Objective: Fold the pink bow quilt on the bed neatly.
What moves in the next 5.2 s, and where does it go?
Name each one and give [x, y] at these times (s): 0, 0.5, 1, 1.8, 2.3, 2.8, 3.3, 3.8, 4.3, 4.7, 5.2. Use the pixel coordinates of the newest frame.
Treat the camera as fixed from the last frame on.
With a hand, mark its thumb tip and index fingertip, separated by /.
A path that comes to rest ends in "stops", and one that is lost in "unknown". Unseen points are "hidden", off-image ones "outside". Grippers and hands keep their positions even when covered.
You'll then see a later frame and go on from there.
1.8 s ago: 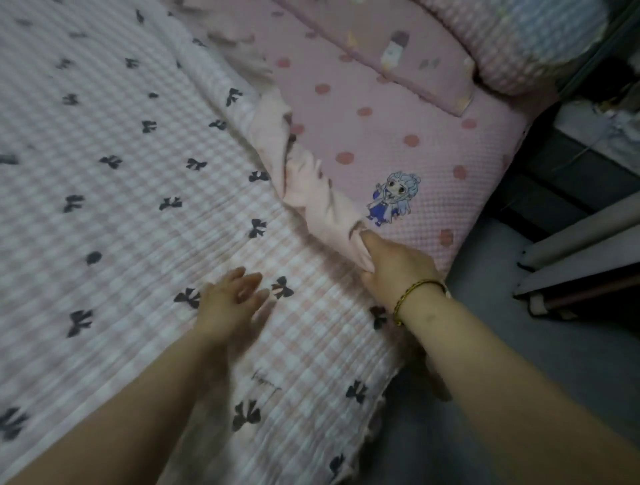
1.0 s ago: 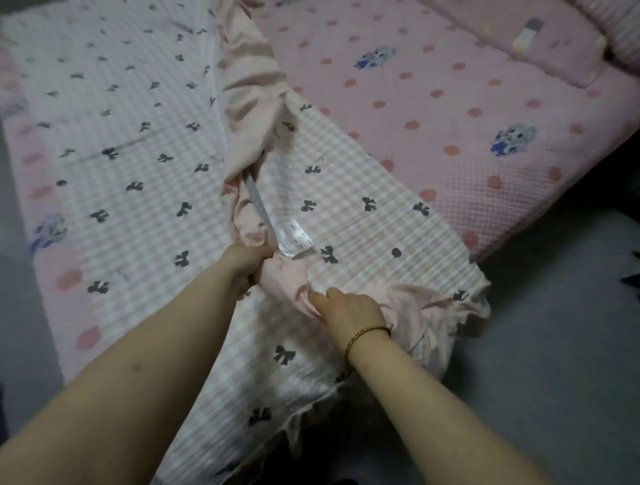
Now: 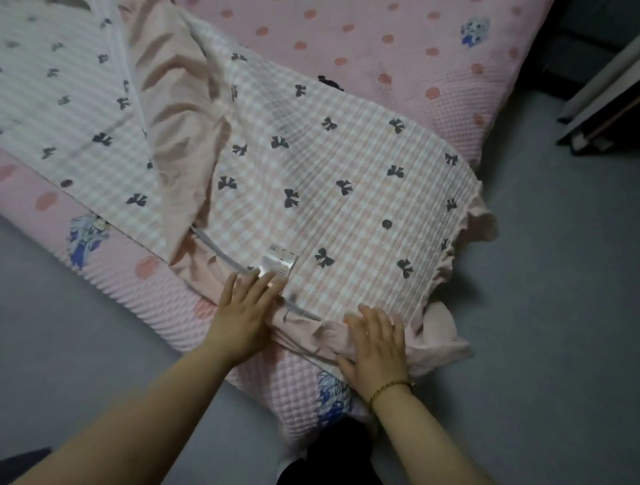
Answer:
pink gingham bow quilt: [230, 150] [241, 129] [165, 117] [132, 92] [110, 78] [94, 78] [42, 49] [30, 34] [25, 31] [30, 40] [31, 41]
left hand: [272, 321]/[274, 282] [294, 300]/[297, 302] [178, 241]/[206, 228] [146, 129]/[162, 131] [96, 132]/[119, 131] [26, 136]/[18, 137] outside/[17, 119] [8, 81]/[8, 55] [8, 80]/[6, 53] [6, 81]/[11, 59] [8, 81]/[3, 53]
right hand: [335, 384]/[346, 332] [391, 306]/[389, 294] [235, 272]/[244, 276] [156, 168]/[181, 148] [94, 173]/[97, 182] [71, 183]/[72, 194] [57, 137]/[83, 137] [51, 28]/[91, 14] [40, 27]/[50, 43] [45, 32]/[53, 40] [52, 26]/[58, 37]

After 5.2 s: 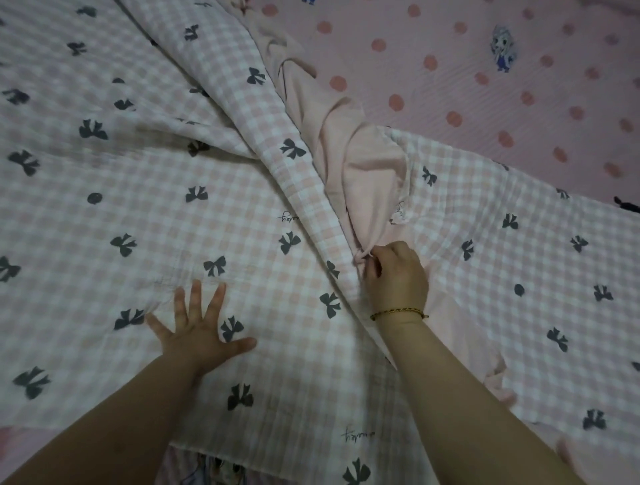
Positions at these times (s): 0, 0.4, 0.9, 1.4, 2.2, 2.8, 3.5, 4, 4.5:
pink gingham bow quilt: [310, 270] [304, 264] [298, 266] [305, 283] [276, 275] [108, 209] [83, 209] [66, 206] outside
left hand: [259, 337]/[209, 282] [257, 338]/[215, 281] [209, 298]/[204, 288] [264, 248]/[250, 239] [117, 407]/[126, 401] outside outside outside outside
right hand: [370, 249]/[368, 258] [353, 269]/[373, 233] [258, 407]/[265, 381] [300, 352]/[305, 332] [257, 429]/[263, 366] [123, 161]/[190, 148] outside outside/[70, 140] outside

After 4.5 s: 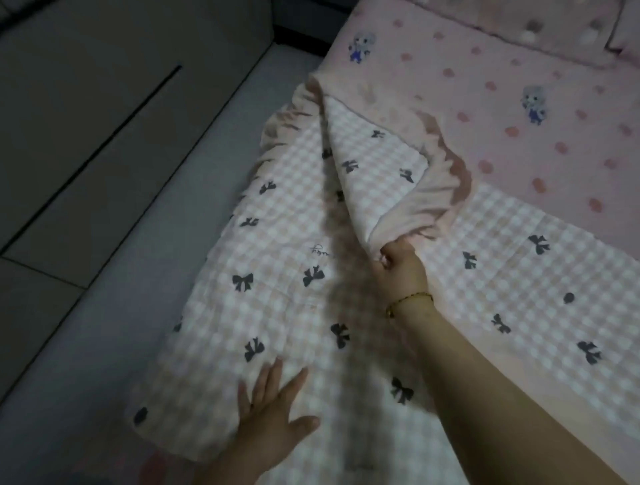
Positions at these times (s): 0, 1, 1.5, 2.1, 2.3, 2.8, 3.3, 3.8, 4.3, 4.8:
pink gingham bow quilt: [420, 330] [425, 350] [423, 341] [428, 352] [435, 356] [441, 368] [432, 367] [449, 368] [514, 389] outside
left hand: [322, 397]/[298, 350] [237, 238]/[249, 233] [236, 277]/[193, 263] [136, 308]/[126, 271] [216, 418]/[252, 352] [91, 376]/[96, 374] [50, 349]/[64, 335] [85, 425]/[89, 422] outside/[348, 441] outside/[508, 433]
right hand: [376, 250]/[369, 258] [300, 293]/[349, 271] [220, 385]/[213, 360] [324, 421]/[313, 446] [344, 411]/[328, 425] [329, 428]/[338, 425] [352, 410]/[347, 404] [333, 464]/[343, 458] outside outside

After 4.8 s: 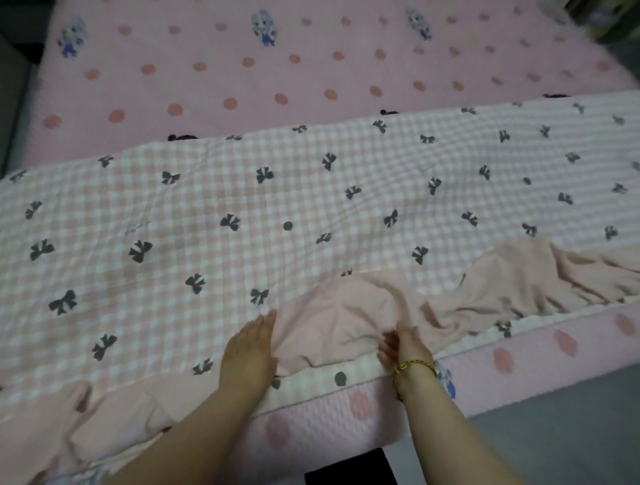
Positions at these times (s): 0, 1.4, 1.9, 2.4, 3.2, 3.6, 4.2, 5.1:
pink gingham bow quilt: [350, 235] [506, 206] [576, 197] [615, 181] outside outside outside outside
left hand: [274, 346]/[268, 299] [579, 340]/[542, 312] [613, 311]/[600, 289] [639, 257]/outside outside outside outside outside
right hand: [393, 323]/[384, 328] outside outside outside outside outside outside outside

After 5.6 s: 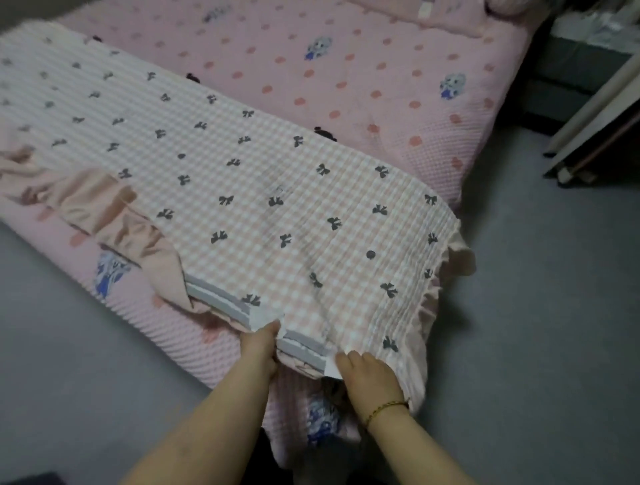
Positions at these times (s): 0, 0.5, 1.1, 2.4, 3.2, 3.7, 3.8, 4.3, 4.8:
pink gingham bow quilt: [215, 180] [216, 168] [264, 118] [314, 164] [313, 163] [287, 151] [288, 153] [267, 146] [241, 139]
left hand: [279, 320]/[269, 323] [284, 287]/[258, 269] [350, 153]/[323, 144] [403, 229]/[380, 237] [386, 233]/[345, 225] [379, 228]/[339, 216] [382, 231]/[344, 219] [370, 221]/[337, 226] [314, 294]/[311, 296]
right hand: [343, 387]/[335, 369] [365, 332]/[330, 301] [427, 194]/[399, 178] [448, 216]/[445, 220] [414, 182]/[412, 177] [390, 167]/[396, 171] [390, 175]/[396, 180] [352, 217]/[342, 204] [350, 219]/[342, 201]

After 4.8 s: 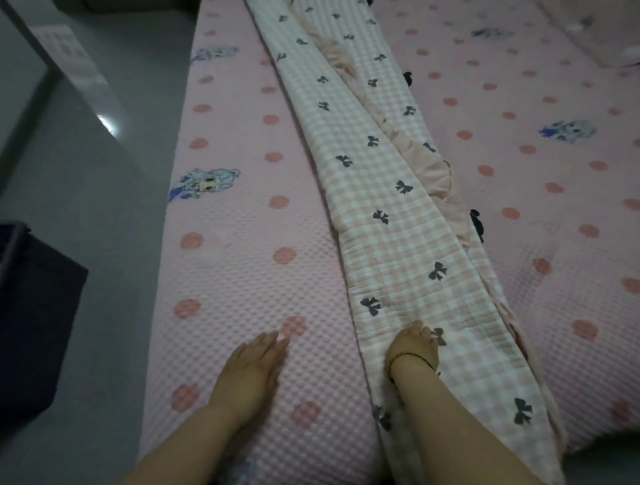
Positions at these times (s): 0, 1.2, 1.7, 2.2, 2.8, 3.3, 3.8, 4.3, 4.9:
pink gingham bow quilt: [375, 170] [357, 157] [291, 160] [283, 109] [297, 95] [316, 88] [319, 128] [316, 107] [316, 107]
right hand: [401, 346]/[415, 316] [400, 437]/[420, 421] [282, 381]/[312, 377] [268, 214]/[299, 211] [306, 149]/[330, 150] [356, 129]/[361, 131] [347, 148]/[371, 140] [318, 135]/[341, 146] [300, 40]/[322, 33]

